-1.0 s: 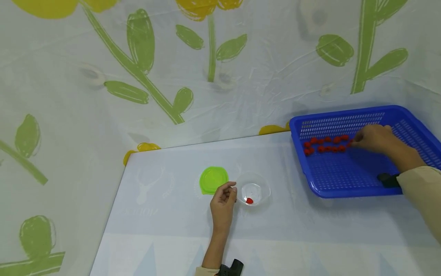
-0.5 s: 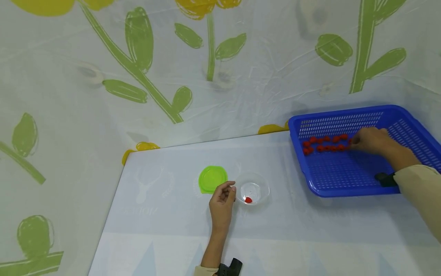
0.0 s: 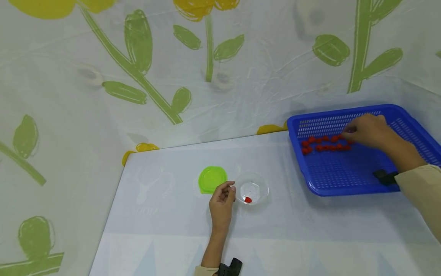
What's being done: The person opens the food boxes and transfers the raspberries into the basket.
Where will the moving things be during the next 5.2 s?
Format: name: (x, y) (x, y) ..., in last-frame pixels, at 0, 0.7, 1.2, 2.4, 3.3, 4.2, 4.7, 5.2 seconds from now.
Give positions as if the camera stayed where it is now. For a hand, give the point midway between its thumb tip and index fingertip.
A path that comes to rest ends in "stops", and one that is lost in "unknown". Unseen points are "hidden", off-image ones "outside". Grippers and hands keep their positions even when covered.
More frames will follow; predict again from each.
red raspberry: (248, 200) (248, 200) (248, 200) (248, 200) (246, 194) (293, 160) (328, 138) (348, 133)
right hand: (342, 136) (313, 150) (284, 170) (248, 198) (247, 197) (297, 165) (332, 142) (349, 135)

